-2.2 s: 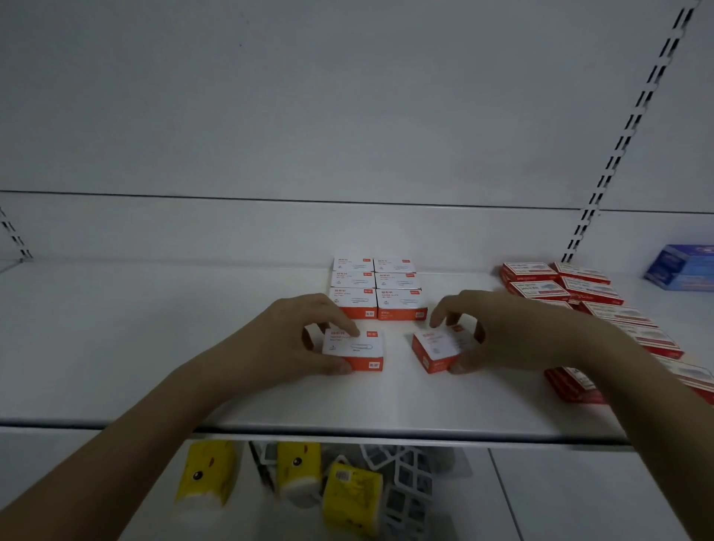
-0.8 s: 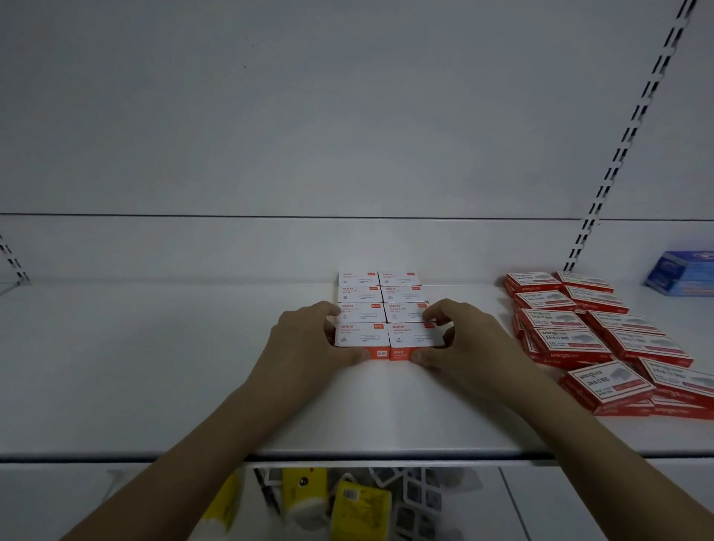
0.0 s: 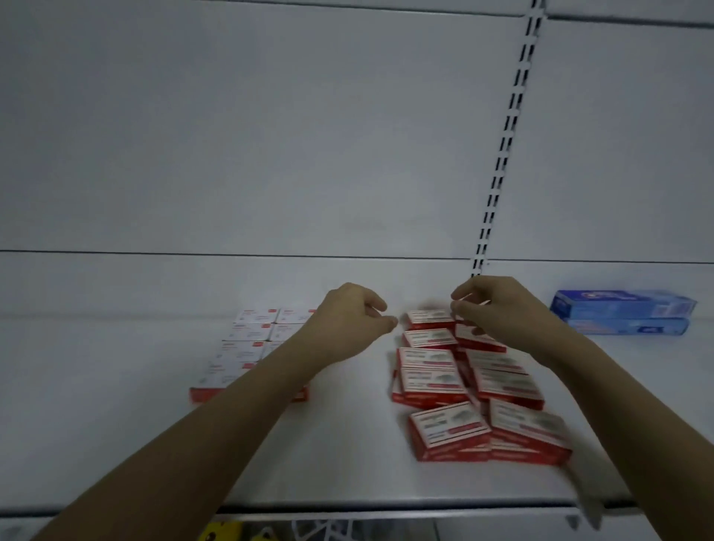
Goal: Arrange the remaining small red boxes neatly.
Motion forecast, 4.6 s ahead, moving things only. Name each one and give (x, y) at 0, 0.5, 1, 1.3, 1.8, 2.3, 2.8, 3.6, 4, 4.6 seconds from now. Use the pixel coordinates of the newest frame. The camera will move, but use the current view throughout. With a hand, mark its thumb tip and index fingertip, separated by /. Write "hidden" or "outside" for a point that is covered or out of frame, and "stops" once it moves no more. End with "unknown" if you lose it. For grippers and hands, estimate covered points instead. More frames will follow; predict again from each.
stack of two red staple boxes: (430, 319) (431, 319) (417, 319) (400, 319) (401, 317) stops
stack of two red staple boxes: (468, 321) (482, 319) (464, 315) (450, 316) stops
stack of two red staple boxes: (431, 339) (431, 339) (431, 339) (431, 339) (431, 339) (431, 339) (431, 339) (432, 339) (422, 335) (415, 333)
stack of two red staple boxes: (480, 338) (480, 338) (480, 338) (480, 338) (480, 338) (480, 338) (480, 338) (483, 339) (472, 335) (461, 333)
left hand: (398, 316)/(386, 303) (426, 318)/(416, 319) (410, 320)/(403, 315) (397, 321)/(390, 312) (414, 320)/(395, 314) (395, 312)/(389, 317) (391, 301)/(393, 315) (421, 333)/(412, 331) (409, 329)/(407, 329) (403, 347)/(409, 323)
right hand: (450, 302)/(449, 300) (492, 303)/(497, 319) (473, 315)/(476, 316) (468, 306)/(462, 316) (472, 307)/(462, 320) (479, 305)/(469, 317) (477, 303)/(468, 313) (494, 338)/(480, 335) (486, 341)/(474, 336) (469, 348)/(459, 325)

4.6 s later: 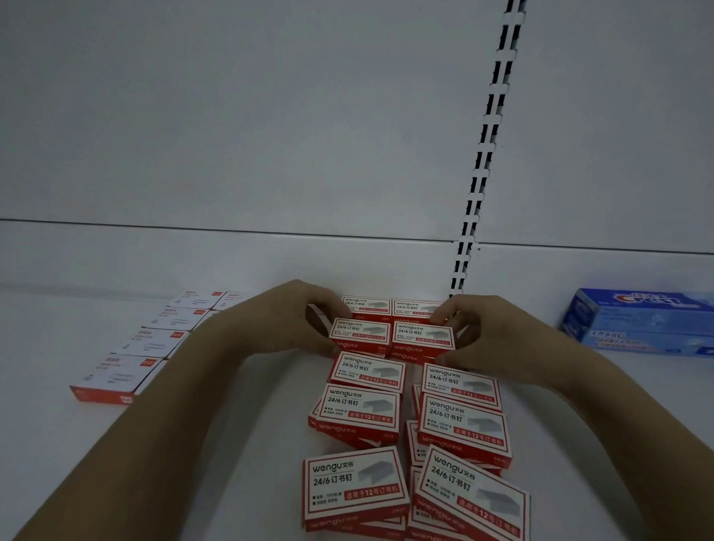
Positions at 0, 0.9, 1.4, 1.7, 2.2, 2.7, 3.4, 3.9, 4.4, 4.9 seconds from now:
stack of two red staple boxes: (368, 371) (368, 371) (368, 371) (368, 371) (368, 371) (367, 374) (356, 366) (358, 366) (356, 359) (354, 355)
stack of two red staple boxes: (461, 385) (461, 385) (461, 385) (461, 385) (461, 385) (461, 385) (428, 373) (428, 375) (424, 370) (419, 367)
left hand: (347, 351)/(360, 321) (358, 348)/(350, 310) (351, 346)/(340, 317) (350, 340)/(336, 314) (323, 293)/(311, 293) (349, 358)/(326, 350) (334, 354)/(320, 346) (344, 369)/(343, 341) (345, 372)/(342, 343) (350, 363)/(340, 336)
right hand: (433, 360)/(427, 327) (435, 354)/(434, 323) (426, 347)/(441, 324) (430, 352)/(440, 325) (442, 312)/(457, 310) (480, 373)/(497, 383) (447, 354)/(457, 356) (447, 389)/(439, 353) (441, 381)/(439, 348) (435, 378)/(437, 348)

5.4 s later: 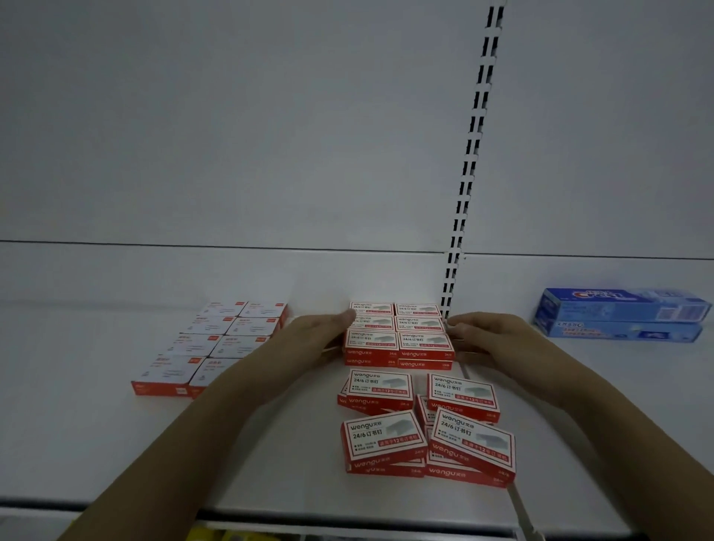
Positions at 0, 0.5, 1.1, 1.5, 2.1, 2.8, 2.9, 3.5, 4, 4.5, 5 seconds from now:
stack of two red staple boxes: (378, 390) (378, 390) (382, 386) (373, 373) (370, 370) (370, 370) (373, 362) stops
stack of two red staple boxes: (463, 396) (463, 396) (452, 392) (442, 372) (430, 368) (430, 370) (429, 364) stops
stack of two red staple boxes: (384, 442) (384, 442) (384, 442) (384, 442) (384, 442) (384, 442) (384, 442) (384, 429) (377, 395) stops
stack of two red staple boxes: (471, 446) (471, 446) (471, 446) (471, 446) (471, 446) (471, 446) (471, 446) (458, 433) (443, 396) stops
left hand: (354, 313)/(370, 327) (347, 333)/(350, 315) (365, 404)/(374, 369) (366, 388)/(364, 356) (368, 387)/(354, 360) (375, 374)/(361, 357) (383, 393)/(370, 383) (380, 448)/(382, 407) (377, 410)/(381, 370) (376, 408)/(355, 371) (347, 268)/(377, 321)
right hand: (455, 325)/(440, 323) (484, 327)/(478, 332) (478, 417)/(446, 379) (458, 392)/(446, 357) (442, 385)/(435, 358) (456, 353)/(452, 344) (462, 363)/(462, 359) (463, 459)/(450, 418) (447, 416)/(433, 386) (451, 422)/(456, 383) (440, 280)/(428, 307)

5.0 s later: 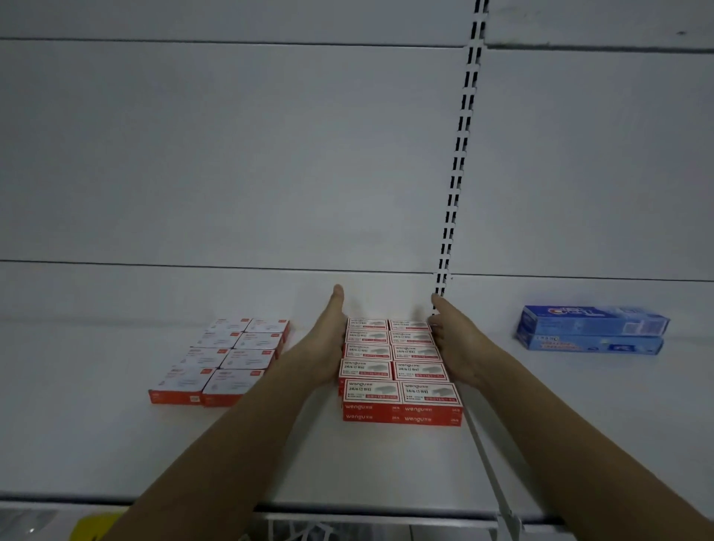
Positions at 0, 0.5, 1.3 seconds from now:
left hand: (347, 287)/(374, 334) (351, 287)/(382, 332) (350, 329)/(377, 357)
right hand: (429, 297)/(420, 323) (440, 296)/(430, 321) (437, 341)/(411, 357)

